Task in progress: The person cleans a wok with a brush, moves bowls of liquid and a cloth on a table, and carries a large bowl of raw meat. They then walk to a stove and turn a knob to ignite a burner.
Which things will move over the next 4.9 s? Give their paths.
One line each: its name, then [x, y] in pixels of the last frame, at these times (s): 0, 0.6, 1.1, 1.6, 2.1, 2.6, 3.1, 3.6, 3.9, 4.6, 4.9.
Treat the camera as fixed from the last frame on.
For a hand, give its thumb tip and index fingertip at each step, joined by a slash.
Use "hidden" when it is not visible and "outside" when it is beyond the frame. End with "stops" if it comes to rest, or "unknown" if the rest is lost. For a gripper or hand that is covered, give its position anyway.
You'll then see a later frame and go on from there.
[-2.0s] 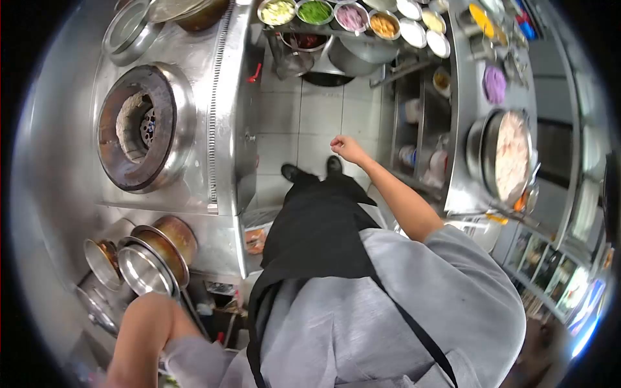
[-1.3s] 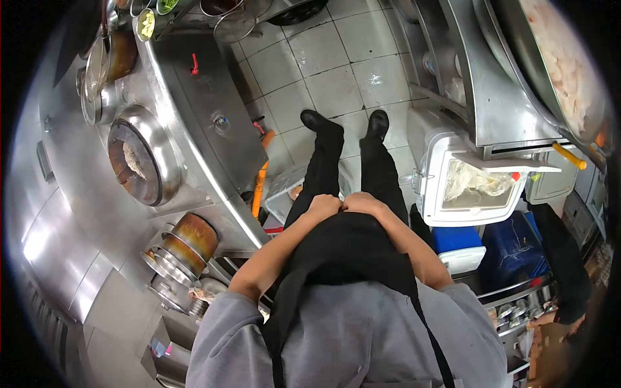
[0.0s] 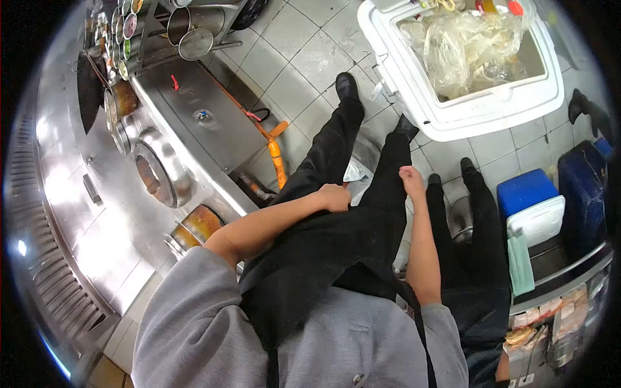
left hand: [345, 210]/[343, 205] [344, 165]/[324, 151] [335, 162]/[326, 154] [311, 156]/[302, 154] [286, 111]/[286, 114] [288, 95]/[295, 104] [289, 100]/[295, 109] [286, 141]/[290, 146] [274, 147]/[279, 149] [261, 102]/[274, 106] [216, 91]/[223, 91]
right hand: [401, 171]/[401, 168] [398, 179]/[404, 170] [411, 187]/[413, 183] [366, 145]/[368, 140] [347, 113]/[348, 112] [347, 115]/[348, 115] [341, 117]/[342, 118] [345, 109]/[347, 110] [340, 112]/[343, 108] [190, 64]/[195, 61] [198, 63]/[201, 63]

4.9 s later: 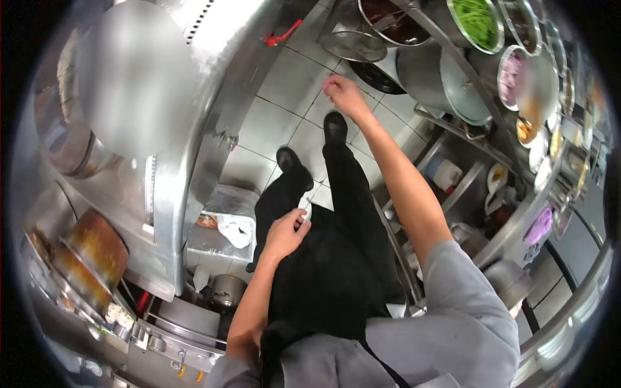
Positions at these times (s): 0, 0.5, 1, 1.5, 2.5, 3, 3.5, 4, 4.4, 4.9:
left hand: [311, 225]/[306, 218] [283, 212]/[272, 199] [282, 209]/[274, 197] [283, 214]/[275, 204] [260, 190]/[260, 188] [247, 197]/[248, 196] [286, 209]/[283, 208] [281, 213]/[280, 211] [296, 218]/[294, 216] [299, 226]/[299, 224]
right hand: [327, 85]/[325, 85] [295, 46]/[289, 47] [275, 39]/[272, 42] [285, 34]/[284, 36] [365, 116]/[367, 118] [331, 67]/[334, 70] [294, 28]/[289, 26] [299, 32]/[295, 29] [296, 28]/[294, 30] [294, 28]/[287, 31]

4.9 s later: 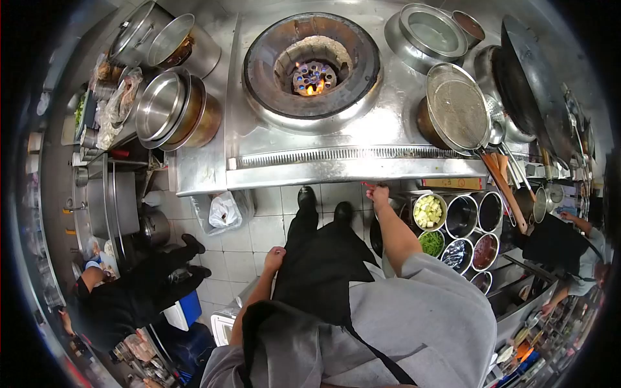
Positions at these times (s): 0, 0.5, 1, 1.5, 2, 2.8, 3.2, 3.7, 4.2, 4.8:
left hand: [285, 250]/[283, 250] [285, 254]/[284, 253] [287, 256]/[286, 255] [289, 254]/[288, 254] [290, 253]/[289, 253] [291, 242]/[288, 240] [318, 256]/[323, 254] [298, 240]/[304, 241] [289, 229]/[295, 231] [289, 239]/[291, 242]
right hand: [376, 185]/[372, 183] [375, 192]/[378, 186] [369, 199]/[379, 182] [366, 196]/[376, 186] [367, 198]/[375, 189] [367, 199]/[377, 184] [365, 201]/[374, 192] [365, 201]/[376, 194] [362, 192]/[367, 186] [373, 190]/[377, 187]

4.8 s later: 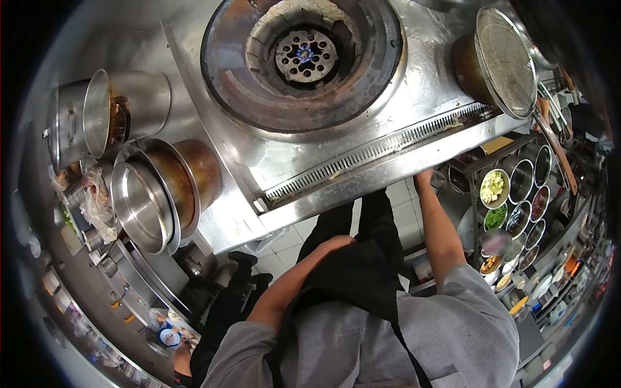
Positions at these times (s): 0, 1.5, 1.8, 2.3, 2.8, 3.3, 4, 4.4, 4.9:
red valve lever: hidden [419, 162] [419, 162] [419, 162] [419, 162] [419, 162] [419, 162] [412, 165] [409, 155]
left hand: [354, 249]/[355, 248] [363, 277]/[359, 273] [372, 276]/[371, 272] [408, 359]/[413, 353] [398, 374]/[403, 370] [416, 357]/[421, 351] [396, 343]/[398, 332] [403, 338]/[400, 331] [394, 347]/[391, 343]
right hand: [415, 155]/[417, 148] outside [420, 363]/[416, 357] [419, 332]/[420, 326] [397, 326]/[401, 319] [429, 316]/[435, 309] [423, 204]/[420, 206] [410, 157]/[408, 157] [411, 161]/[405, 153]

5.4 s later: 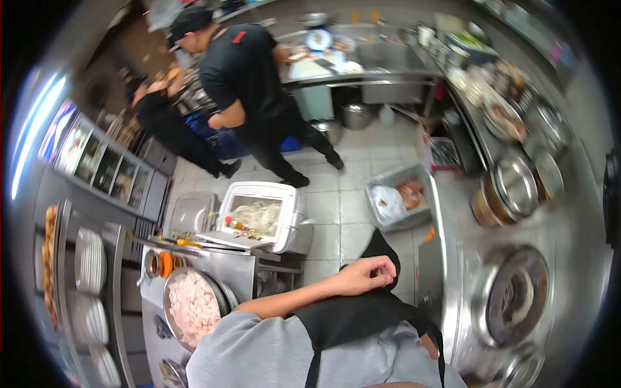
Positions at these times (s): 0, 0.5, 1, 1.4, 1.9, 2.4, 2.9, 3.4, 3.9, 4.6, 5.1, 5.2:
small steel pot of orange liquid: outside outside outside outside outside outside outside outside [192, 386] [188, 379] stops
left hand: [390, 280]/[392, 277] [286, 240]/[287, 238] [257, 322]/[254, 320] outside outside outside outside outside outside outside outside outside
right hand: [406, 310]/[406, 313] [369, 231]/[369, 233] [245, 238]/[246, 240] [202, 331]/[204, 332] [189, 386]/[191, 385] [181, 381]/[182, 381] outside [196, 387]/[193, 384] [189, 378]/[187, 374] [185, 370]/[182, 366] [214, 383]/[213, 381] [214, 382]/[213, 380]

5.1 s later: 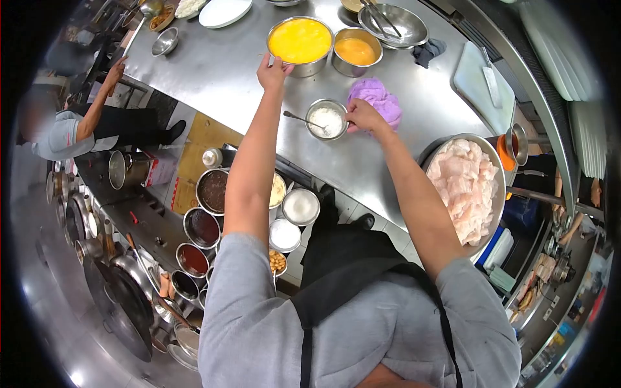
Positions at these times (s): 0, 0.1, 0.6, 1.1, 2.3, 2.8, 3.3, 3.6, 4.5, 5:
large steel pot of yellow egg: [300, 45] [301, 44] [301, 43] [301, 43] [301, 43] [301, 43] [301, 43] [301, 43] [317, 30] [336, 30]
steel cup of white powder with spoon: [326, 120] [327, 115] [337, 76] stops
purple cloth: [376, 102] [376, 102] [368, 108] [288, 115] [443, 107] stops
large steel bowl of raw meat: [462, 194] [462, 194] [462, 194] [462, 194] [457, 197] [429, 190] [375, 162] [364, 153] [366, 150] [368, 146]
left hand: [278, 57]/[267, 55] [279, 59]/[270, 55] [339, 152]/[325, 139] [288, 120]/[283, 104] [428, 159]/[423, 151] [382, 174]/[377, 169] [294, 121]/[290, 125] [277, 51]/[273, 54] [291, 35]/[287, 35] [293, 52]/[290, 62]
right hand: [343, 117]/[347, 114] [344, 118]/[347, 114] [367, 115]/[376, 101] [358, 120]/[355, 108] [495, 227]/[487, 220] [482, 206]/[472, 200] [443, 182]/[434, 178] [428, 187]/[426, 177] [428, 186]/[429, 179] [417, 192]/[421, 184]

